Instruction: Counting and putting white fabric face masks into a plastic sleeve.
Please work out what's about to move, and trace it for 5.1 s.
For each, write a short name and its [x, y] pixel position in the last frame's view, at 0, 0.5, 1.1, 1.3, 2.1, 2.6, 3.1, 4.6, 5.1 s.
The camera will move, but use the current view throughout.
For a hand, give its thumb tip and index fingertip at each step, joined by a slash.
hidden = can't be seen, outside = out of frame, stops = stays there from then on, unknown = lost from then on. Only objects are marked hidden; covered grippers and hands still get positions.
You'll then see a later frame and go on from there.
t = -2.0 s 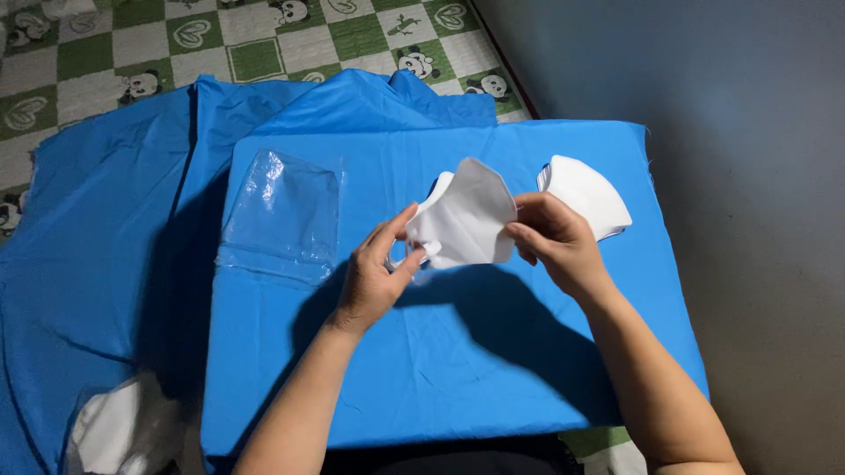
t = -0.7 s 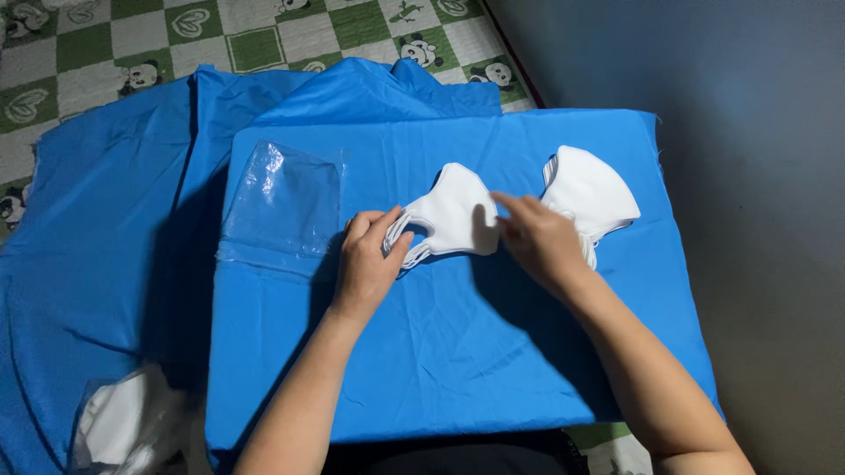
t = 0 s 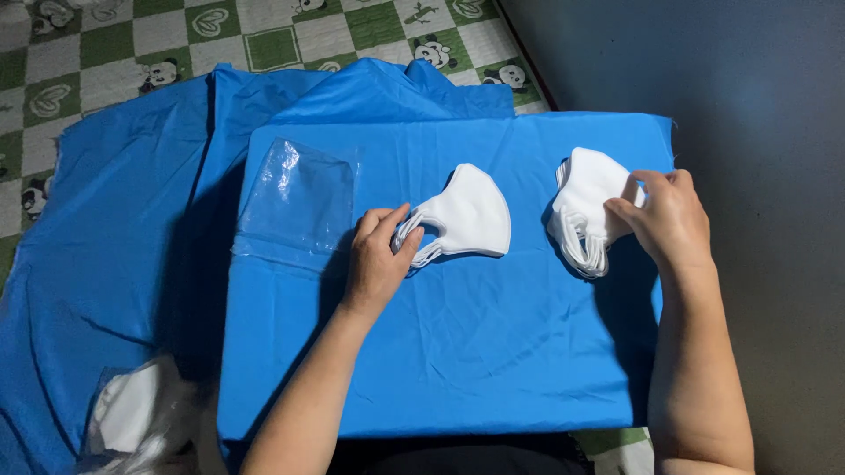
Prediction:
white fabric face mask: [595, 190] [596, 190] [564, 197] [493, 226] [467, 219] [465, 218] [468, 217] hidden hidden
white fabric face mask: hidden hidden hidden [604, 202] [604, 202] [604, 202] [604, 202] [474, 211] [467, 216]
left hand: [420, 233]/[406, 208] [419, 234]/[407, 208] [436, 240]/[416, 201] [454, 266]/[428, 194] [411, 235]/[413, 209] [408, 238]/[414, 213] [419, 237]/[407, 213] [418, 240]/[402, 195] [414, 242]/[410, 208]
right hand: [613, 206]/[633, 184] [615, 204]/[637, 184] [608, 206]/[606, 186] [536, 229]/[533, 210] [504, 226]/[499, 194] [501, 226]/[491, 210] [612, 202]/[633, 161] [515, 226]/[517, 184] [504, 232]/[497, 199]

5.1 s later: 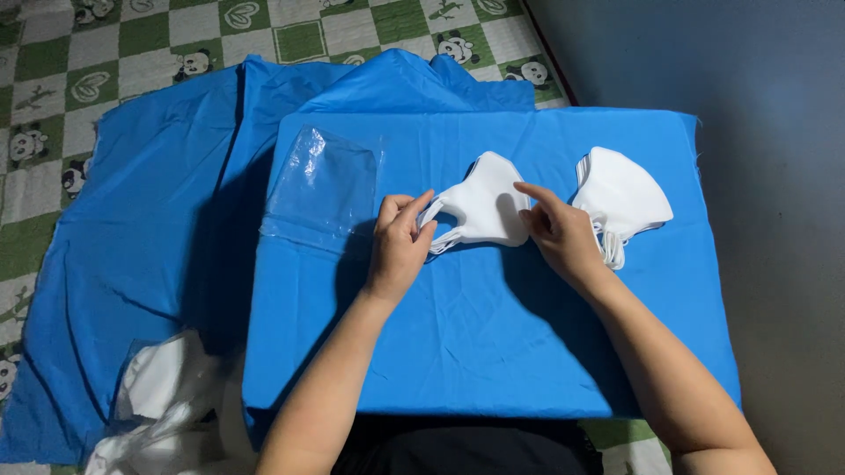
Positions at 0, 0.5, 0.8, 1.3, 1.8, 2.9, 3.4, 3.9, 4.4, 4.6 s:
white fabric face mask: [625, 191] [625, 191] [625, 191] [618, 188] [618, 187] [501, 192] [488, 197] stops
right hand: [522, 216]/[516, 184] [526, 218]/[516, 197] [623, 189]/[631, 161] [631, 206]/[650, 202] [630, 200]/[656, 169] [536, 207]/[541, 173] [520, 211]/[514, 179] [522, 214]/[514, 197] [624, 206]/[665, 156] [622, 213]/[657, 179]

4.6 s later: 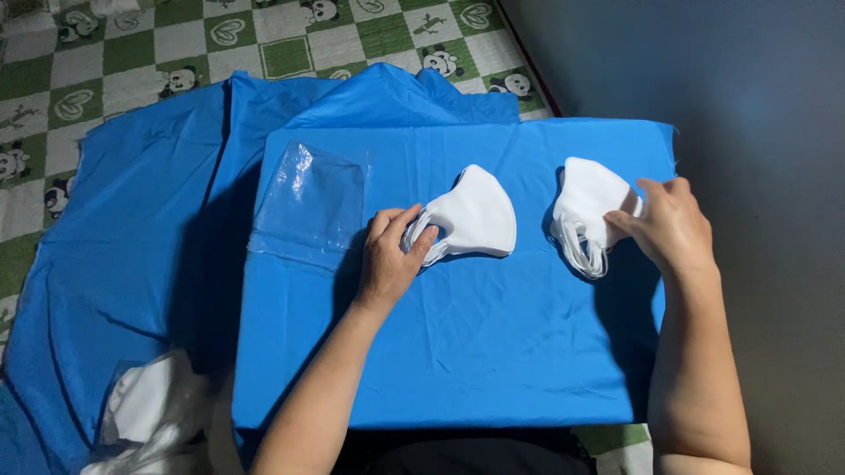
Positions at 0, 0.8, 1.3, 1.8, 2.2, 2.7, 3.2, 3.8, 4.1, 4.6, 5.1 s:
white fabric face mask: [594, 199] [593, 198] [592, 197] [602, 182] [495, 228] [481, 201] [476, 208] [477, 208] [484, 206] stops
left hand: [437, 232]/[418, 208] [435, 231]/[417, 207] [435, 230]/[417, 208] [436, 231]/[418, 206] [469, 267]/[442, 196] [424, 229]/[426, 198] [427, 232]/[426, 207] [421, 238]/[425, 208] [434, 234]/[422, 205] stops
right hand: [607, 221]/[639, 187] [611, 214]/[631, 191] [607, 213]/[629, 183] [640, 193]/[643, 182] [542, 229]/[532, 217] [528, 219]/[527, 174] [511, 228]/[502, 203] [515, 234]/[501, 205] [572, 207]/[572, 172] [612, 220]/[636, 179] [610, 217]/[631, 178]

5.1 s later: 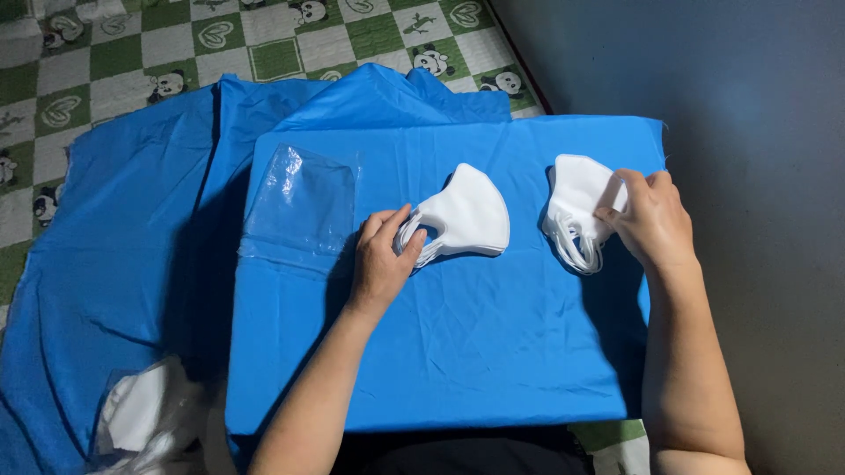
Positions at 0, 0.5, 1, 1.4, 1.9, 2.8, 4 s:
white fabric face mask: [585, 197] [584, 195] [582, 186] [491, 218] [467, 206] stops
left hand: [423, 235]/[407, 207] [424, 235]/[407, 208] [429, 236]/[408, 204] [459, 263]/[437, 200] [411, 230]/[409, 198] [407, 238]/[416, 208] [418, 231]/[405, 200]
right hand: [601, 214]/[620, 175] [597, 216]/[620, 172] [623, 189]/[625, 179] [544, 227]/[532, 203] [505, 217]/[501, 187] [501, 225]/[490, 207] [598, 214]/[620, 172]

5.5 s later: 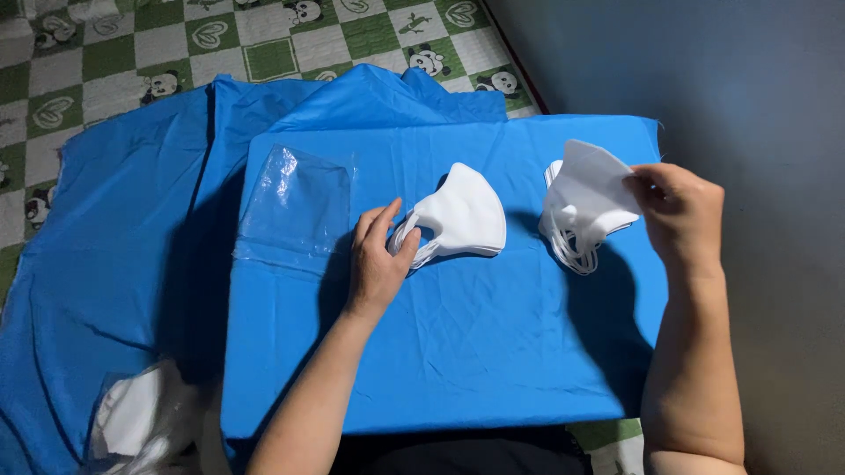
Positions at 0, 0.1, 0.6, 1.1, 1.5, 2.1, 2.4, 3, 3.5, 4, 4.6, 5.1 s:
white fabric face mask: [590, 183] [581, 181] [483, 197] [464, 208] [463, 210] [466, 208] [466, 208] [466, 208] [466, 208] [466, 208] hidden hidden
white fabric face mask: hidden [590, 201] [590, 201] [590, 201] [590, 201] [590, 201] [590, 201] [581, 198] [580, 194] [534, 209] [475, 201] [469, 202]
left hand: [416, 234]/[399, 202] [421, 231]/[400, 201] [428, 239]/[413, 196] [413, 232]/[411, 201] [424, 234]/[411, 199] [415, 236]/[412, 203] [421, 228]/[406, 199] [421, 231]/[402, 202] [421, 231]/[402, 202] [448, 250]/[423, 190] [408, 226]/[407, 199] [408, 225]/[408, 205]
right hand: [631, 184]/[633, 169] [625, 184]/[626, 168] [526, 208]/[527, 171] [495, 216]/[485, 191] [499, 221]/[480, 207] [502, 223]/[485, 206] [566, 204]/[569, 165] [596, 221]/[602, 199] [596, 217]/[616, 183] [574, 206]/[565, 199] [508, 212]/[508, 183] [503, 212]/[505, 174]

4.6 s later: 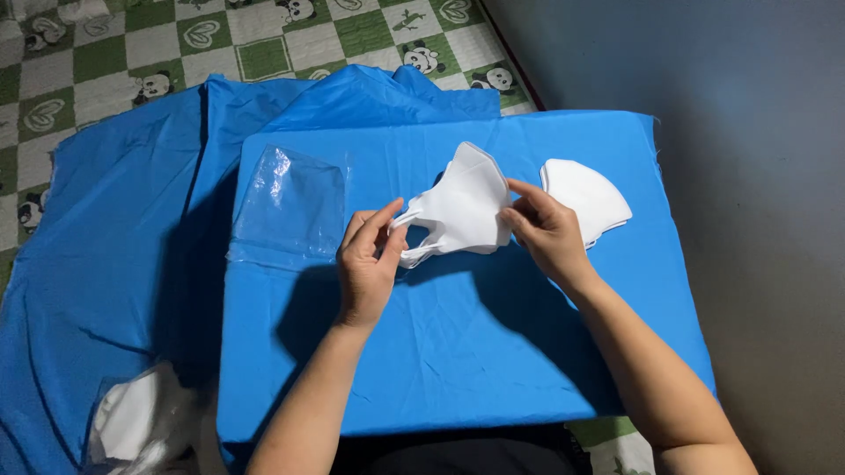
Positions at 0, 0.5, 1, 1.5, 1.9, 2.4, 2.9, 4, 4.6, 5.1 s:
white fabric face mask: [586, 198] [586, 198] [586, 198] [586, 198] [586, 198] [586, 198] [570, 195] [453, 198] [450, 205] [451, 207]
right hand: [502, 211]/[502, 182] [498, 211]/[499, 173] [490, 215]/[482, 190] [490, 218]/[478, 204] [506, 213]/[493, 194] [591, 213]/[616, 161] [585, 220]/[610, 173] [500, 210]/[504, 174] [490, 212]/[477, 193] [491, 213]/[475, 207]

